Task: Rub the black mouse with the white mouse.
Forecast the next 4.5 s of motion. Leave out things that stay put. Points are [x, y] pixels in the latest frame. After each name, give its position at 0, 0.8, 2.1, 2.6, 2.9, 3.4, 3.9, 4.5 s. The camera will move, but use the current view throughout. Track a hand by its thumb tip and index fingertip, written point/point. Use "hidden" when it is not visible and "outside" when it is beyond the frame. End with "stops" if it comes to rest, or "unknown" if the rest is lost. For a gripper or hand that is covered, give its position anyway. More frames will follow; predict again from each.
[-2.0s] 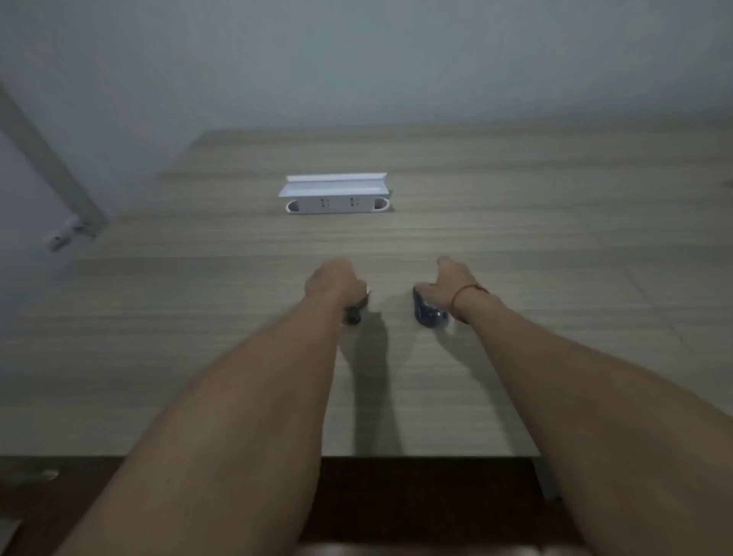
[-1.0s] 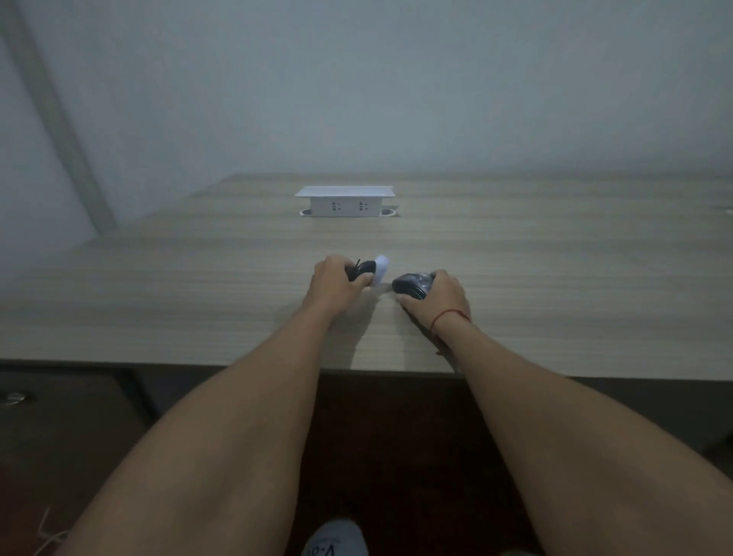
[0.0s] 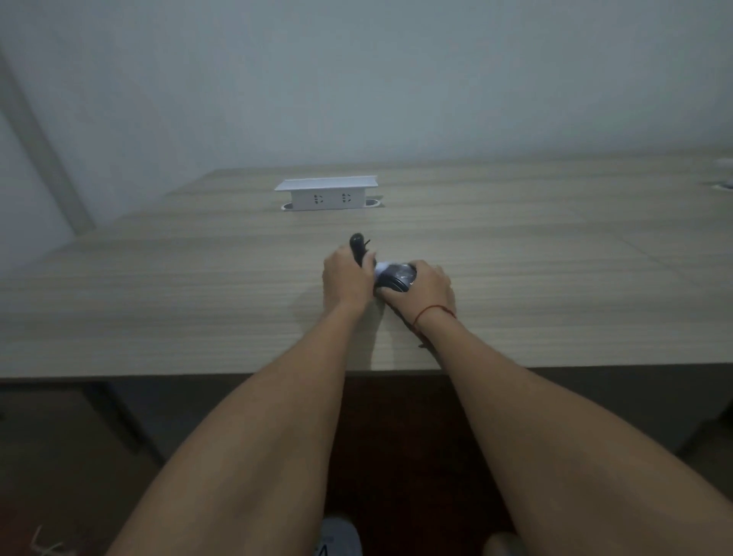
black brush with white bristles: [366, 257] [365, 244] [359, 242] [350, 257] [355, 262] [366, 260] [369, 263] [378, 250]
left hand: [372, 250]/[360, 260] [367, 237]/[360, 252] [360, 233]/[354, 245] [355, 250]/[342, 257] [359, 255]/[348, 262] [364, 245]/[353, 254] [371, 253]/[358, 262] [377, 235]/[366, 248]

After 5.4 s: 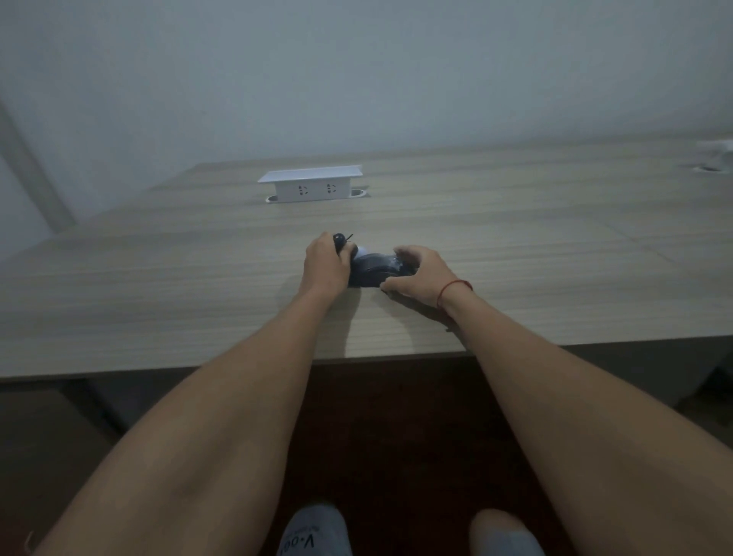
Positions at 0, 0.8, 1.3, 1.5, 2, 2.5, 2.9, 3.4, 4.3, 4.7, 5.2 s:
black brush with white bristles: [348, 248] [369, 241] [366, 239] [354, 248] [355, 249] [358, 250] [360, 260] [359, 261] [350, 236] [352, 241] [350, 250]
black computer mouse: [379, 269] [393, 259] [387, 255] [385, 257] [386, 257] [390, 258] [388, 261] [387, 263] stops
left hand: [348, 240]/[337, 249] [367, 228]/[358, 240] [364, 225]/[355, 236] [352, 237]/[345, 246] [353, 236]/[344, 246] [355, 233]/[349, 251] [354, 243]/[351, 260] [355, 241]/[354, 262] [347, 220]/[340, 235] [350, 224]/[338, 236] [348, 232]/[338, 243]
right hand: [381, 286]/[396, 250] [382, 265]/[392, 261] [367, 266]/[385, 263] [370, 269]/[398, 259] [369, 272]/[395, 257] [365, 272]/[390, 259] [391, 249]/[400, 253] [391, 249]/[395, 258] [370, 278]/[390, 254] stops

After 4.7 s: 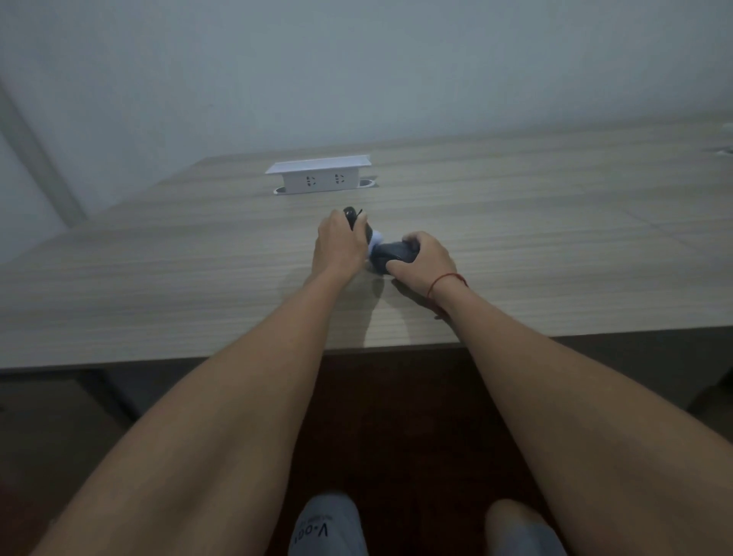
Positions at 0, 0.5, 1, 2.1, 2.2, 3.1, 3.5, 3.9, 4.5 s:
black brush with white bristles: [362, 229] [360, 239] [357, 233] [354, 250] [354, 250] [361, 231] [370, 227] [371, 229] [376, 217]
left hand: [360, 212]/[348, 225] [358, 220]/[348, 232] [356, 212]/[344, 224] [355, 228]/[344, 242] [356, 229]/[344, 243] [360, 212]/[349, 225] [370, 209]/[358, 221] [375, 209]/[359, 218] [376, 199]/[369, 215]
right hand: [384, 265]/[400, 242] [381, 264]/[399, 242] [396, 265]/[395, 239] [376, 248]/[409, 246] [379, 247]/[409, 244] [376, 262]/[400, 248] [375, 263]/[403, 242] [380, 264]/[412, 229] [389, 265]/[401, 245]

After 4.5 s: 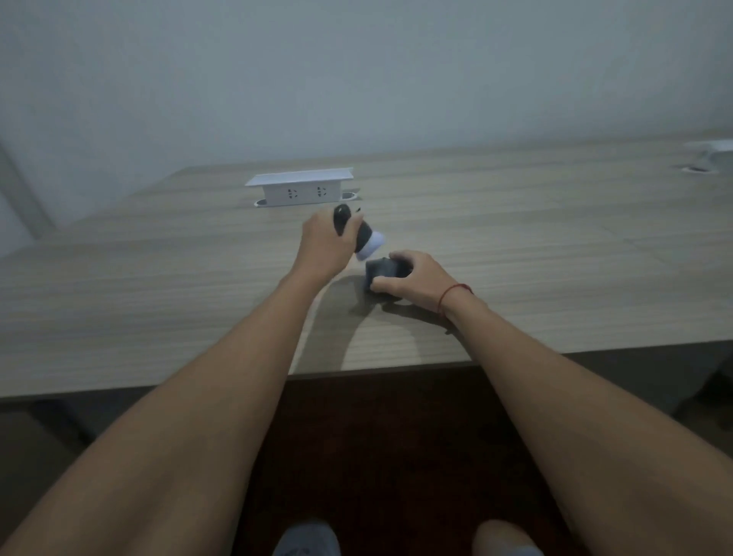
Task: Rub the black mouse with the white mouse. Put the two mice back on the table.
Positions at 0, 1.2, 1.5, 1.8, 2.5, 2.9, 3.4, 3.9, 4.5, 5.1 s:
black brush with white bristles: [359, 233] [377, 242] [354, 254] [353, 253] [352, 264] [353, 258] [362, 239] [344, 264] [349, 273] [352, 242]
black computer mouse: [387, 274] [389, 276] [390, 277] [388, 277] [394, 273] [391, 275] [392, 274] [388, 272] [386, 273] [388, 242]
left hand: [358, 214]/[351, 230] [389, 227]/[369, 238] [355, 239]/[350, 252] [356, 238]/[345, 252] [351, 251]/[346, 268] [351, 244]/[347, 257] [357, 218]/[351, 237] [341, 266]/[319, 277] [352, 274]/[345, 254] [360, 247]/[351, 239]
right hand: [371, 281]/[384, 260] [371, 282]/[400, 243] [373, 284]/[385, 257] [376, 282]/[385, 254] [381, 278]/[388, 254] [381, 278]/[386, 255] [378, 282]/[398, 246] [381, 275]/[394, 251] [369, 278]/[388, 255] [377, 246]/[389, 242]

